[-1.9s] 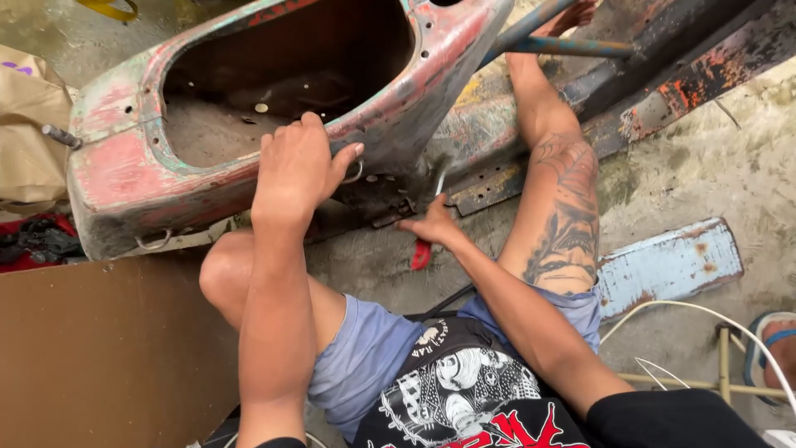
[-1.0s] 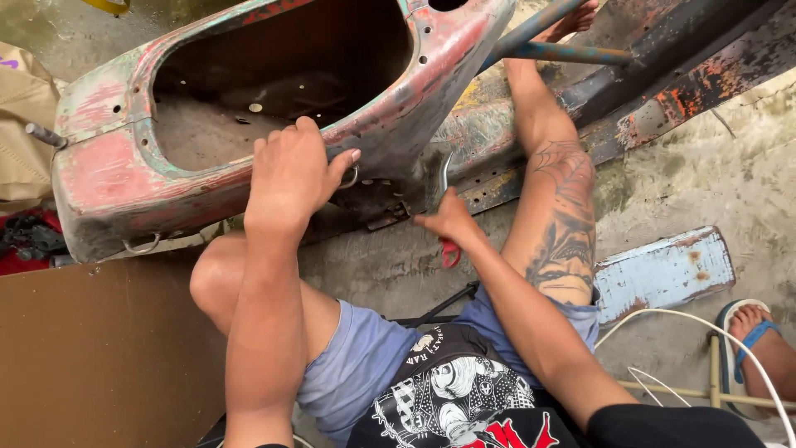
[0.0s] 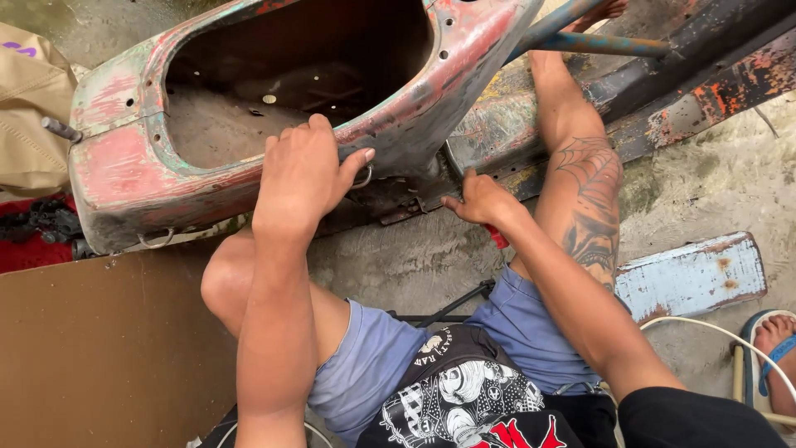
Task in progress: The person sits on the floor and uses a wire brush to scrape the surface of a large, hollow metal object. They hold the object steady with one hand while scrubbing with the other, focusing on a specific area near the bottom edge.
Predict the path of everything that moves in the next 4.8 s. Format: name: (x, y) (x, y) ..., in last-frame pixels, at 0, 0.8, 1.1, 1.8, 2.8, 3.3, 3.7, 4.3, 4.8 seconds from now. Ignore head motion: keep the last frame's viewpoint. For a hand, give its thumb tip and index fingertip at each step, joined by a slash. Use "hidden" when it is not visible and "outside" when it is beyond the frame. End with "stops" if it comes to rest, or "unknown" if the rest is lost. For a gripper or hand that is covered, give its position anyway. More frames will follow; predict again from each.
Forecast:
red-handled wire brush: (473, 194) (465, 174) (459, 181) (475, 171) (468, 198) (482, 168) (465, 183) (495, 189) (462, 199)
right hand: (440, 201)/(470, 182) (452, 150)/(446, 150) (448, 164)/(450, 166) (469, 159)/(462, 129) (473, 214)/(461, 177) (475, 154)/(475, 141) (457, 169)/(454, 156) (493, 183)/(500, 164) (452, 193)/(457, 197)

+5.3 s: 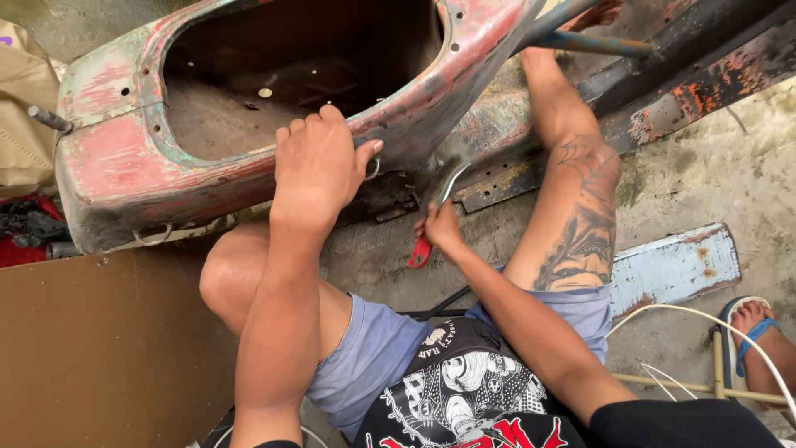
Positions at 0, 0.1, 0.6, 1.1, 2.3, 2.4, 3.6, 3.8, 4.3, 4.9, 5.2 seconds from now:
red-handled wire brush: (437, 212) (445, 201) (436, 207) (436, 211) (433, 213) (447, 195) (445, 199) (436, 206) (443, 204) (456, 176) (464, 187)
right hand: (432, 203)/(434, 204) (442, 187)/(446, 189) (425, 188)/(432, 194) (414, 207)/(428, 203) (421, 203)/(428, 204) (438, 187)/(441, 189) (422, 197)/(439, 195) (420, 203)/(426, 202) (420, 205)/(432, 205) (435, 178)/(444, 178) (455, 182)/(457, 184)

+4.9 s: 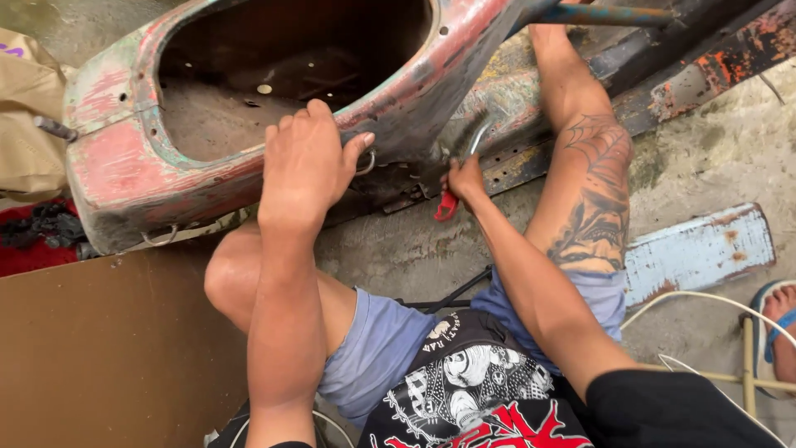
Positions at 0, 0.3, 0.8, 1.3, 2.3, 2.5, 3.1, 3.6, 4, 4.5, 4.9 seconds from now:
red-handled wire brush: (463, 167) (471, 178) (459, 180) (446, 208) (454, 210) (465, 185) (452, 205) (461, 183) (462, 200) (452, 213) (456, 238)
left hand: (369, 144)/(326, 136) (370, 144)/(328, 138) (375, 145)/(329, 135) (378, 153)/(331, 141) (378, 154)/(332, 137) (377, 153)/(331, 139) (376, 154)/(332, 138) (375, 154)/(333, 140) (377, 159)/(333, 142) (375, 157)/(331, 139) (372, 154)/(331, 139)
right hand: (441, 170)/(451, 169) (461, 173)/(464, 175) (444, 175)/(451, 174) (435, 204)/(443, 202) (440, 207)/(444, 205) (447, 187)/(456, 185) (435, 203)/(443, 200) (447, 181)/(453, 179) (443, 202)/(451, 200) (438, 209)/(445, 209) (440, 234)/(444, 238)

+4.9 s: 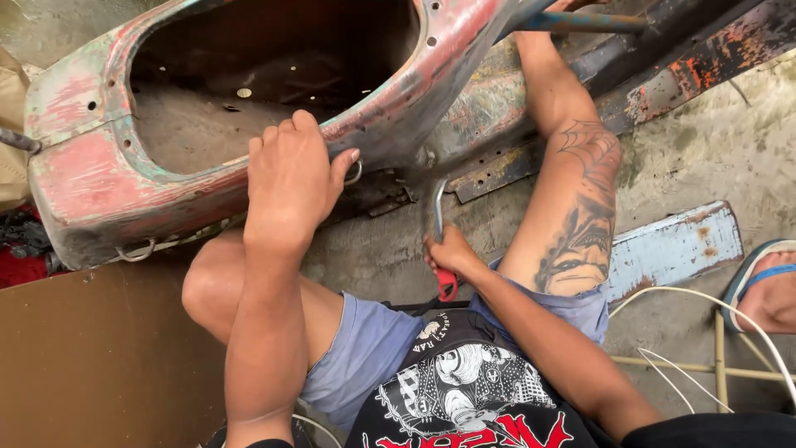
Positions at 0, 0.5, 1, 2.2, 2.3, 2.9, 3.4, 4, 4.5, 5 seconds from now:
red-handled wire brush: (440, 238) (462, 177) (454, 182) (484, 180) (482, 180) (438, 193) (444, 180) (444, 183) (449, 177) (445, 187)
right hand: (425, 235)/(429, 239) (429, 159)/(470, 173) (430, 160)/(468, 171) (511, 145)/(462, 160) (471, 168)/(474, 163) (423, 188)/(430, 190) (437, 169)/(443, 173) (437, 173)/(440, 178) (441, 166)/(445, 174) (437, 173)/(440, 180)

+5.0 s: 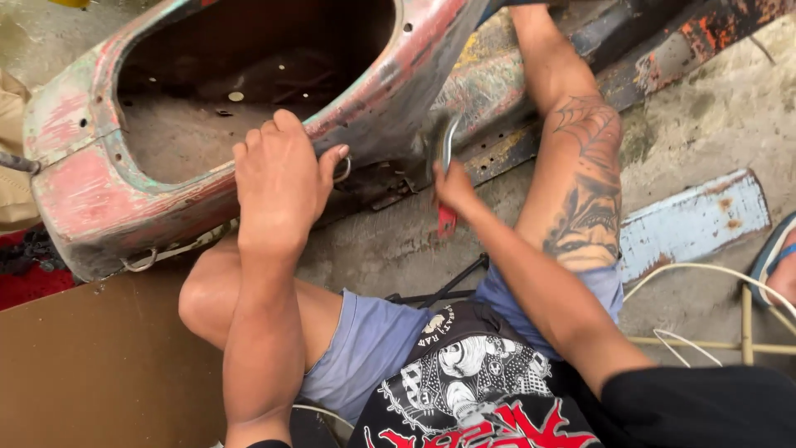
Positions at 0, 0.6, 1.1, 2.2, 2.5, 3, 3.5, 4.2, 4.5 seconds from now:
red-handled wire brush: (445, 174) (451, 172) (438, 199) (460, 159) (453, 167) (453, 169) (452, 167) (441, 186) (444, 178)
right hand: (436, 161)/(440, 168) (443, 162)/(447, 165) (428, 189)/(434, 193) (448, 145)/(459, 155) (426, 147)/(465, 157) (434, 151)/(457, 159) (435, 151)/(459, 159) (439, 180)/(448, 172) (439, 166)/(439, 171)

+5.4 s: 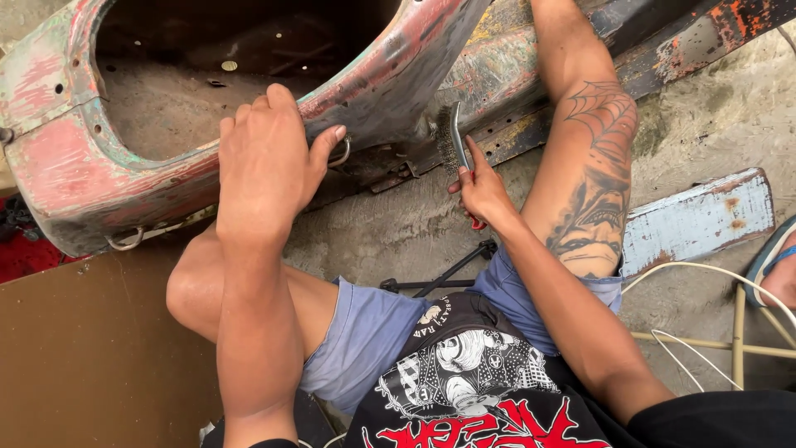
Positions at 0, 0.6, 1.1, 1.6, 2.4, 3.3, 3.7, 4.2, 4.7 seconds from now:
red-handled wire brush: (463, 164) (457, 140) (458, 164) (460, 160) (459, 140) (450, 127) (451, 147) (449, 121) (451, 127)
right hand: (461, 169)/(470, 136) (456, 148)/(460, 120) (456, 167)/(458, 137) (459, 166)/(463, 133) (456, 143)/(460, 116) (446, 133)/(456, 101) (446, 152)/(457, 121) (443, 128)/(450, 94) (446, 125)/(451, 94)

